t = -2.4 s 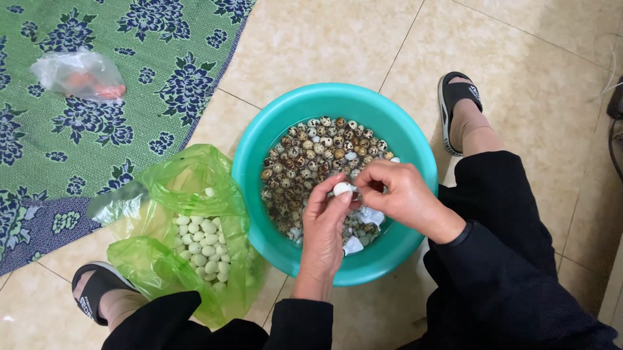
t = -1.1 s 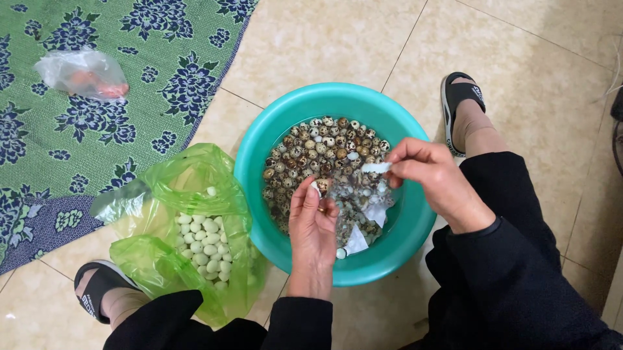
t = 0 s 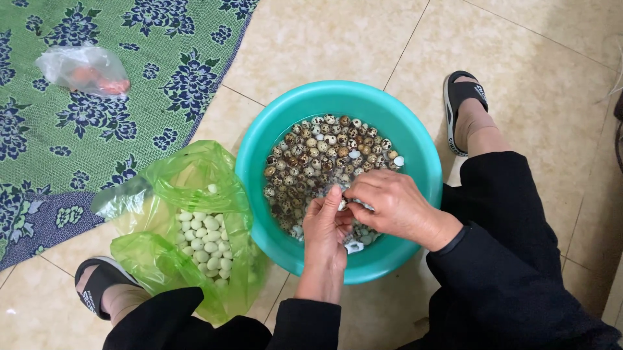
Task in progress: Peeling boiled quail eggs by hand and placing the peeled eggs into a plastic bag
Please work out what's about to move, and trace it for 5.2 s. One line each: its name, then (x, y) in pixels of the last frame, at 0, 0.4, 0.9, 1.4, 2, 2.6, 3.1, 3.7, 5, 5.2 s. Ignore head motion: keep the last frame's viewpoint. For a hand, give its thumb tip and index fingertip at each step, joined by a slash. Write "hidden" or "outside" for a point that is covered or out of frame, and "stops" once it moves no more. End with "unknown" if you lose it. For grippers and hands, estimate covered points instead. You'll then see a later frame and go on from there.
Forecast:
quail egg: (342, 204) (342, 206) (344, 207) (345, 208) (356, 202) (343, 191) (338, 192) (300, 199) hidden hidden
strip of eggshell: hidden hidden hidden hidden (364, 180) (374, 169) (381, 161) hidden hidden hidden
left hand: (335, 188)/(332, 205) (336, 188)/(334, 208) (337, 189)/(336, 207) (339, 189)/(336, 208) (351, 194)/(350, 191) (341, 195)/(333, 176) (337, 196)/(326, 179) (282, 202)/(303, 189) (315, 227)/(316, 233) (331, 232)/(326, 220)
right hand: (350, 204)/(354, 199) (348, 209)/(355, 200) (353, 206)/(356, 202) (356, 204)/(362, 211) (377, 178)/(376, 181) (397, 165)/(390, 169) (403, 156)/(395, 163) (362, 201)/(375, 203) (341, 214)/(344, 205) (349, 225)/(346, 207)

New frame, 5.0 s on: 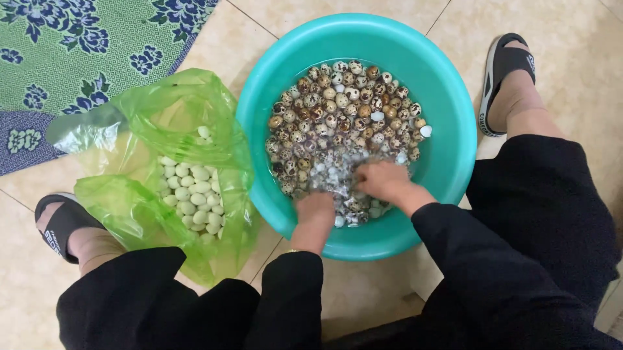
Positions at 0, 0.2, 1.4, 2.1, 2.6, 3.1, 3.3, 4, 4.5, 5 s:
left hand: (324, 201)/(324, 207) (342, 209)/(337, 195) (356, 212)/(356, 203) (363, 217)/(358, 203) (363, 215)/(359, 209) (375, 213)/(369, 186) (368, 211)/(368, 200) (363, 209)/(368, 204) stops
right hand: (358, 192)/(361, 182) (362, 203)/(360, 182) (367, 182)/(359, 167) (377, 150)/(377, 138) (358, 188)/(352, 176) (396, 130)/(400, 126) (384, 172)/(383, 164) (388, 194)/(385, 193) (385, 195)/(377, 190) (380, 194)/(383, 177)

